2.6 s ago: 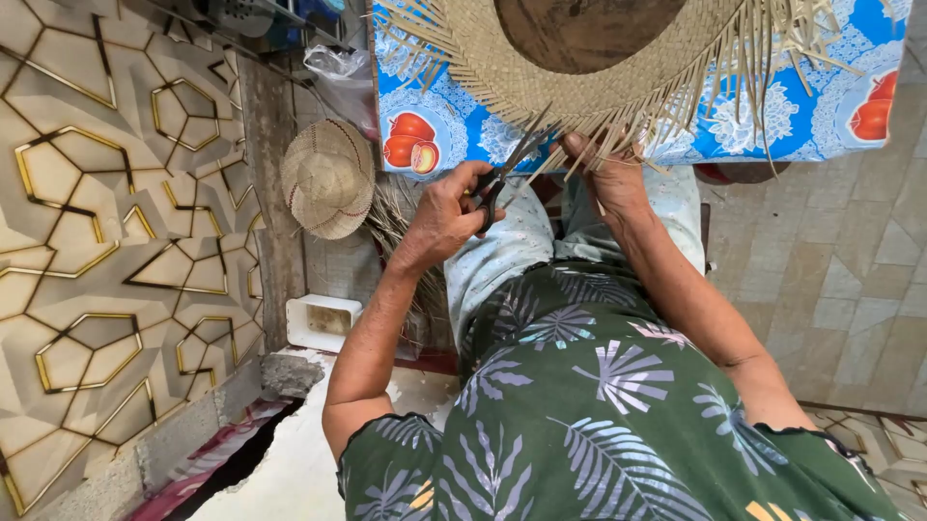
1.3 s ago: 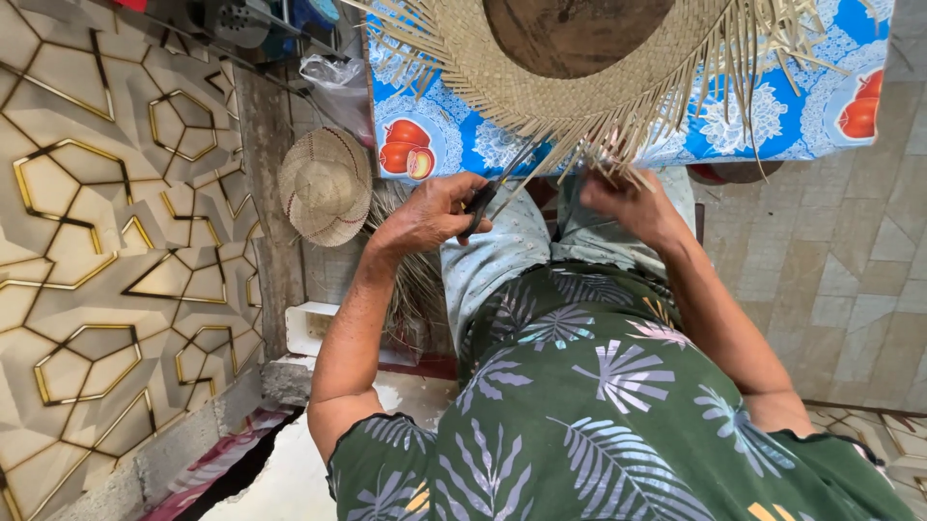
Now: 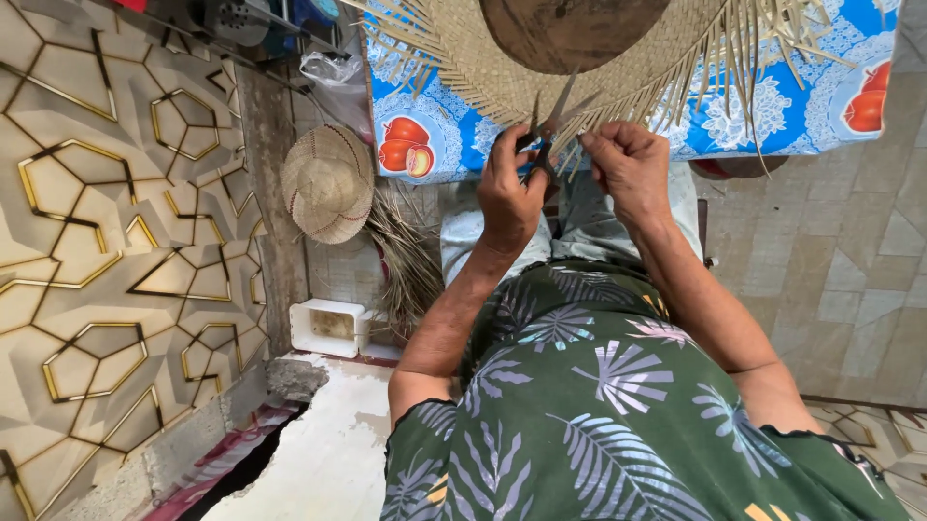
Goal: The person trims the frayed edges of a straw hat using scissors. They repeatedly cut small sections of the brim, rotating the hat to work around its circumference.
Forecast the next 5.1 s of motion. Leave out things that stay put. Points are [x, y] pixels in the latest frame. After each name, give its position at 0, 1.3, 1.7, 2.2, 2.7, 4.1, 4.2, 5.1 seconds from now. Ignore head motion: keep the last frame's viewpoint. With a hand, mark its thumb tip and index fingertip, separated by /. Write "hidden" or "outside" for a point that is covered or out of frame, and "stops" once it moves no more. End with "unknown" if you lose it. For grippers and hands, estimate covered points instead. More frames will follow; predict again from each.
right hand: [585, 133]/[590, 141] [595, 155]/[590, 131] [595, 153]/[592, 131] [569, 211]/[563, 201] [594, 163]/[594, 135] [584, 170]/[590, 170] [584, 167]/[587, 172] [570, 128]/[578, 149]

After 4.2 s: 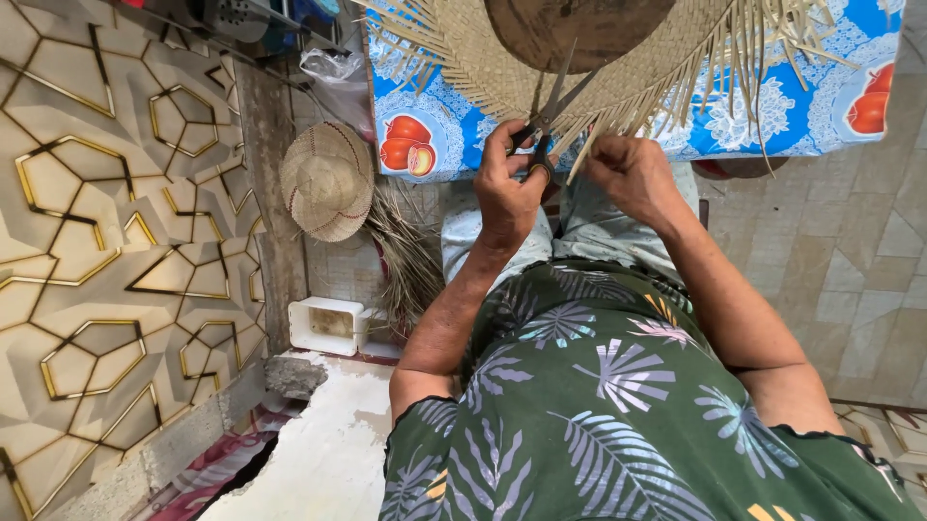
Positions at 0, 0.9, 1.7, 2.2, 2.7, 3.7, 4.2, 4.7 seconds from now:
black-handled scissors: [542, 124] [537, 138] [481, 181] [484, 176] [499, 169] [524, 155] stops
left hand: [549, 157]/[518, 123] [544, 172]/[510, 135] [481, 225]/[479, 186] [467, 215]/[470, 198] [477, 204]/[477, 192] [512, 196]/[499, 183] [511, 186]/[500, 177] [509, 186]/[498, 178]
right hand: [586, 166]/[589, 171] [572, 127]/[580, 148] [558, 132]/[559, 146] [579, 133]/[565, 145] [566, 149]/[552, 158] [568, 146]/[552, 158] [569, 144]/[556, 158] [571, 148]/[560, 161]

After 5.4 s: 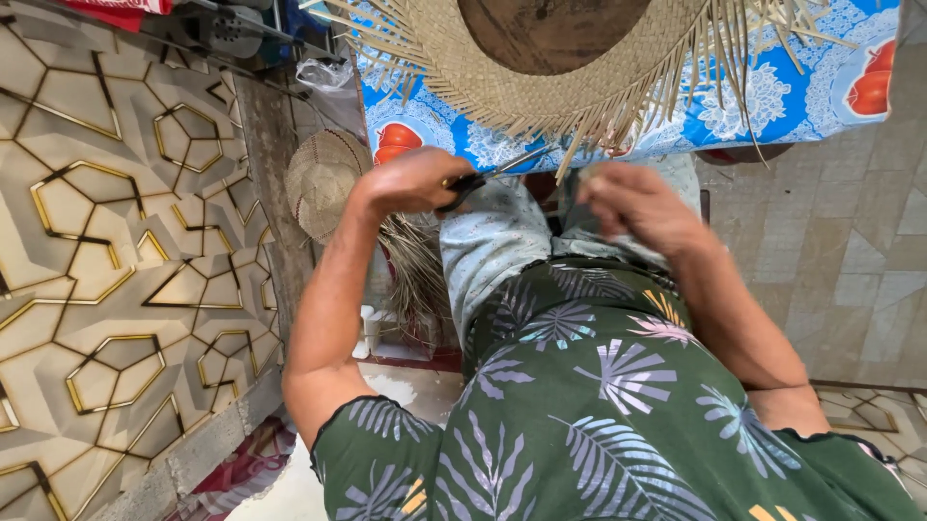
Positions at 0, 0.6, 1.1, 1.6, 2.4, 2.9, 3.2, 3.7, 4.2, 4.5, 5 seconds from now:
black-handled scissors: [485, 175] [452, 197] [488, 145] [568, 124] [532, 109] [522, 103] [529, 130] [536, 139] [525, 137] stops
left hand: [468, 203]/[465, 194] [461, 233]/[461, 204] [526, 163]/[487, 127] [575, 146]/[551, 114] [557, 142]/[524, 103] [555, 140]/[518, 102] [558, 157]/[524, 123] [560, 166]/[528, 134] [554, 163]/[518, 131] stops

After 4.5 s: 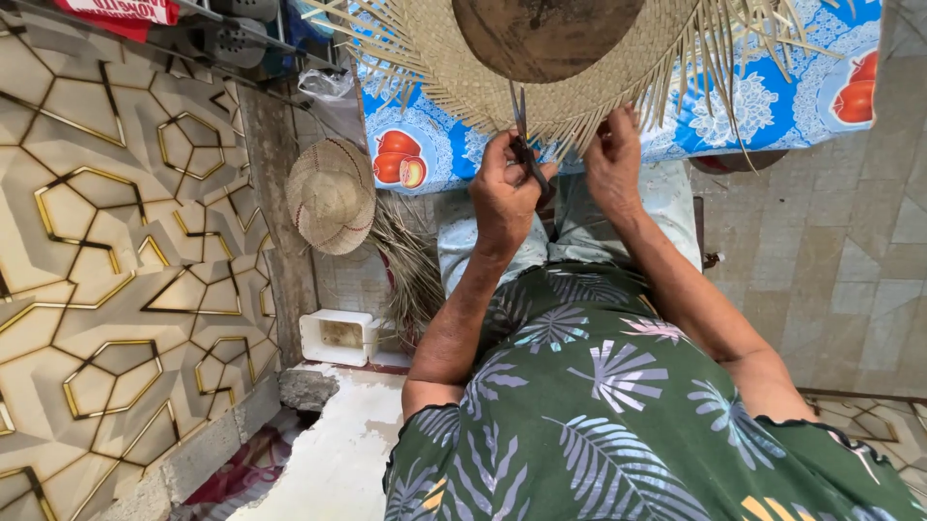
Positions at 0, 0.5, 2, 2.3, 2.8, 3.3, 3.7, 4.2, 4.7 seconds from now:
black-handled scissors: [521, 140] [522, 139] [573, 123] [581, 123] [569, 126] [536, 127] [540, 146] [560, 159] [551, 146]
left hand: [552, 167]/[517, 135] [552, 166]/[517, 134] [580, 146]/[555, 111] [580, 149]/[556, 113] [567, 156]/[543, 115] [556, 154]/[519, 124] [568, 171]/[528, 142] [578, 182]/[542, 152] [578, 169]/[543, 141]
right hand: [602, 131]/[601, 116] [598, 145]/[604, 134] [599, 135]/[612, 136] [580, 143]/[602, 137] [583, 116]/[604, 137] [599, 112]/[623, 133] [601, 132]/[618, 130] [602, 147]/[630, 138] [594, 145]/[638, 144]

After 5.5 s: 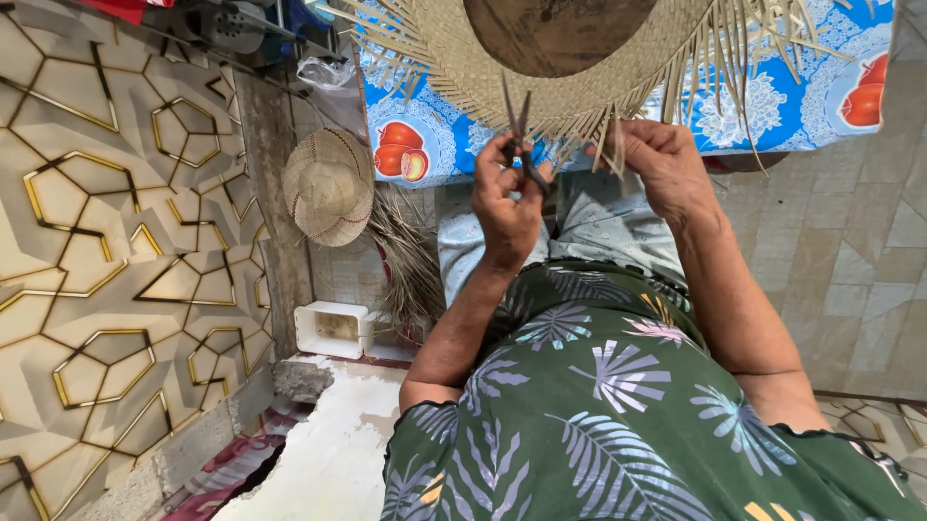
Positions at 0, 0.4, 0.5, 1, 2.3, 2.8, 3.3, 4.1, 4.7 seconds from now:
black-handled scissors: [519, 142] [537, 137] [543, 139] [548, 142] [478, 186] [483, 181] [502, 178] [516, 166] [531, 158]
left hand: [548, 167]/[507, 137] [543, 166]/[508, 135] [543, 167]/[512, 135] [551, 173]/[524, 141] [468, 226]/[481, 199] [470, 223]/[483, 196] [486, 215]/[492, 202] [500, 200]/[498, 191] [519, 189]/[518, 179]
right hand: [601, 133]/[598, 135] [594, 133]/[589, 135] [589, 130]/[585, 137] [580, 137]/[588, 152] [564, 139]/[570, 150] [590, 124]/[569, 149] [586, 135]/[568, 156] stops

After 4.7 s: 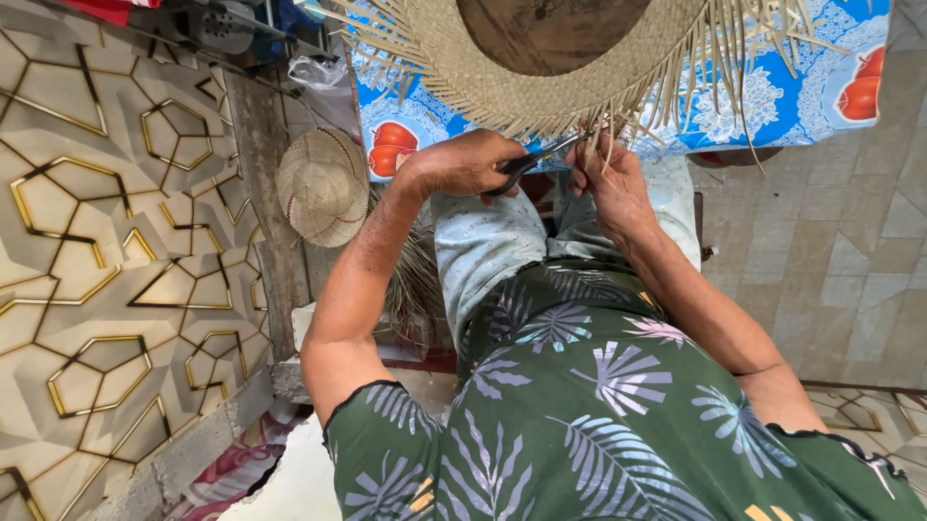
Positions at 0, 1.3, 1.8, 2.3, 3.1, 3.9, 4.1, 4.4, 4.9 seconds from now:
black-handled scissors: [527, 161] [515, 176] [462, 194] [369, 151] [438, 108] stops
left hand: [516, 193]/[515, 182] [500, 201]/[501, 201] [464, 229]/[472, 206] [431, 169]/[413, 151] [505, 96]/[443, 91] [502, 98]/[449, 94] stops
right hand: [585, 135]/[569, 158] [588, 175]/[586, 198] unknown

